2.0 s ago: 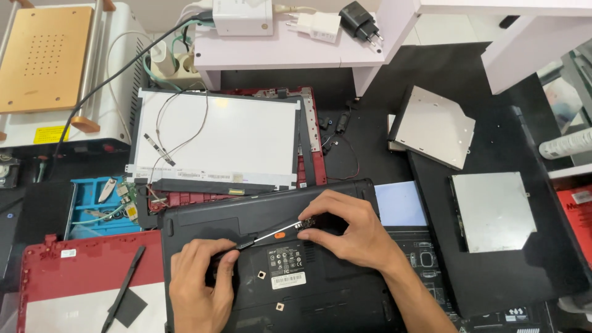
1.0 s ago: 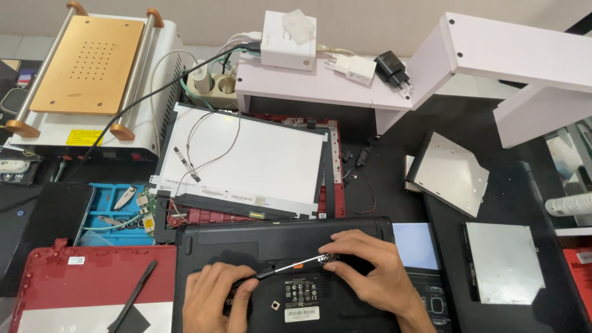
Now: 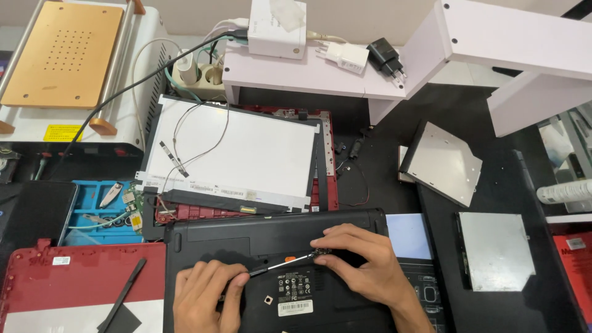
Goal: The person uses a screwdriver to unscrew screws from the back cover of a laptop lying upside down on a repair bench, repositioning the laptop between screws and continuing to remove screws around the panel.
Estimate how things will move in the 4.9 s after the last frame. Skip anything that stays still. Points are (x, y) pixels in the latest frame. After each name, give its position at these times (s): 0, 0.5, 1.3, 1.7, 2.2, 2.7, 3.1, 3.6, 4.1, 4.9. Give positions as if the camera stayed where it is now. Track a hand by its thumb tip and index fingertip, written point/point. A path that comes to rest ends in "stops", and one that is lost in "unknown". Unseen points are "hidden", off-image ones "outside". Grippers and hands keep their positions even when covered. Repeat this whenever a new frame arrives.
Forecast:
black-handled screwdriver: (265, 270) (261, 270) (262, 271) (264, 275) (264, 275) (266, 277) (266, 279) (264, 280) (257, 282) (257, 287)
left hand: (243, 273)/(241, 273) (241, 273)/(239, 273) (240, 275)/(239, 275) (245, 276)/(243, 275) (247, 277)/(245, 275) (248, 278)/(246, 275) (248, 281)/(245, 280) (246, 281)/(242, 281) (238, 284)/(238, 281) (239, 288)/(237, 286)
right hand: (319, 263)/(317, 244) (324, 260)/(319, 241) (334, 257)/(330, 240) (326, 263)/(321, 248) (321, 270)/(318, 258) (324, 274)/(320, 268) (325, 271)/(322, 270) (340, 258)/(343, 257) (350, 263)/(345, 249) (344, 267)/(349, 259)

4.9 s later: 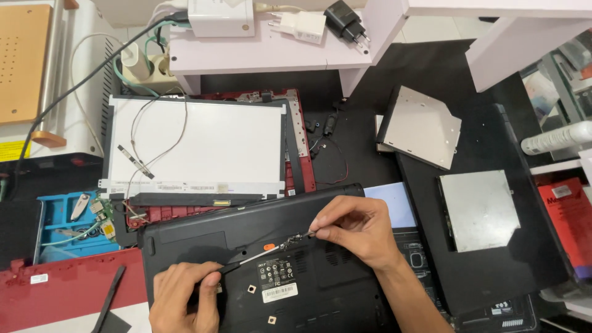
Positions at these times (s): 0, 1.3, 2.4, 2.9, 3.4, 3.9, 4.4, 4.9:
black-handled screwdriver: (237, 265) (265, 266) hidden hidden hidden hidden hidden (241, 264)
left hand: (218, 268)/(216, 266) (213, 318)/(233, 266) (330, 305)/(302, 293) (324, 270)/(297, 254) (339, 257)/(314, 220) (341, 252)/(316, 212) (273, 278)/(261, 255) (226, 284)/(222, 263)
right hand: (321, 233)/(324, 224) (324, 231)/(328, 223) (310, 214)/(312, 185) (323, 190)/(329, 193) (347, 225)/(330, 187) (343, 224)/(334, 196) (330, 194)/(336, 176) (315, 220)/(307, 211)

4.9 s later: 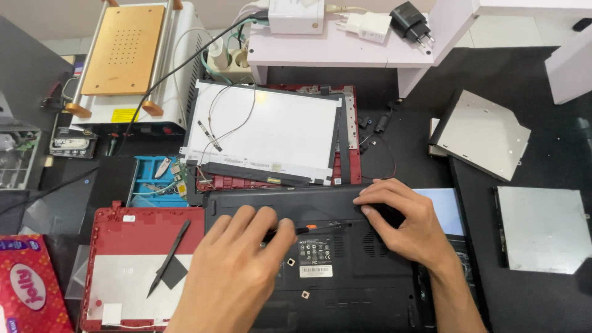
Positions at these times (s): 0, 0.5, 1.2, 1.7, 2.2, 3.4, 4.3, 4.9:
black-handled screwdriver: (298, 231) (297, 231) (295, 231) (278, 238) (271, 241) (275, 245) stops
left hand: (283, 246)/(283, 227) (348, 266)/(332, 251) (273, 257)/(280, 226) (261, 252)/(259, 232) (252, 251)/(251, 240) (258, 250)/(257, 247) (263, 247)/(261, 244) (263, 245)/(261, 246)
right hand: (365, 210)/(359, 200) (363, 211)/(356, 201) (351, 237)/(348, 219) (345, 234)/(342, 226) (342, 232)/(340, 222) (336, 240)/(337, 225) (332, 240)/(330, 226) (330, 242)/(329, 233)

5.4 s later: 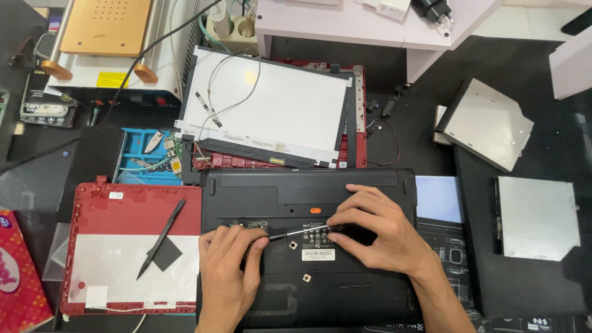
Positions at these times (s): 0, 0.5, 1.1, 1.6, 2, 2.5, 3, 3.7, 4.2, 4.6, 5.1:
right hand: (331, 237)/(331, 226) (333, 232)/(332, 221) (332, 236)/(329, 225) (332, 233)/(326, 225) (331, 233)/(324, 226) (334, 234)/(332, 226) (334, 233)/(332, 227) (336, 232)/(333, 227) (335, 227)/(334, 222) stops

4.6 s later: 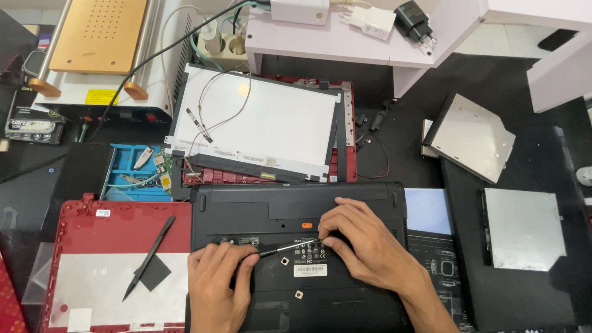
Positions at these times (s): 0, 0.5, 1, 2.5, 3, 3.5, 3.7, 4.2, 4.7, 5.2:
black-handled screwdriver: (272, 253) (273, 253) (272, 252) (260, 248) (262, 249) (259, 250) (260, 250) (260, 252) (262, 252) (238, 245)
left hand: (255, 255)/(252, 253) (256, 254)/(252, 252) (256, 254)/(252, 252) (244, 254)/(242, 249) (245, 254)/(241, 248) (243, 256)/(239, 249) (245, 257)/(241, 249) (246, 256)/(241, 250) (247, 256)/(243, 252) (226, 254)/(224, 249)
right hand: (326, 242)/(326, 236) (326, 241)/(325, 236) (326, 242)/(325, 237) (350, 212)/(347, 210) (343, 220)/(341, 218) (339, 220)/(339, 218) (338, 221)/(337, 219) (338, 226)/(338, 220) (331, 233)/(330, 229) (334, 225)/(330, 201)

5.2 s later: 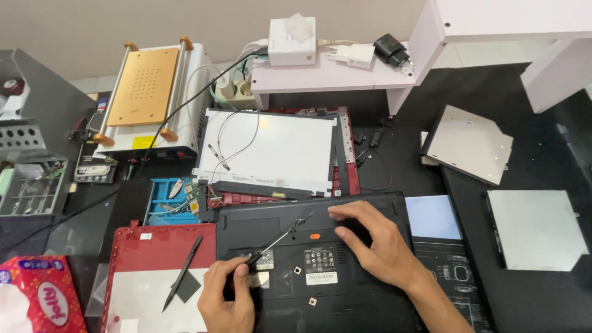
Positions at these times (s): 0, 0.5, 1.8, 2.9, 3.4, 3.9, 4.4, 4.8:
black-handled screwdriver: (256, 256) (240, 259) (263, 254) hidden hidden (239, 255) (238, 271) (256, 271)
left hand: (246, 265)/(244, 260) (229, 269)/(225, 262) (264, 279)/(250, 263) (289, 253)/(280, 252) (310, 263)/(298, 247) (219, 273)/(211, 253) (214, 286)/(214, 271) (230, 282)/(231, 273)
right hand: (338, 232)/(334, 211) (329, 253)/(324, 242) (334, 253)/(315, 236) (331, 256)/(313, 238) (333, 253)/(315, 238) (332, 252)/(315, 237) (323, 258)/(313, 233) (325, 257)/(318, 247)

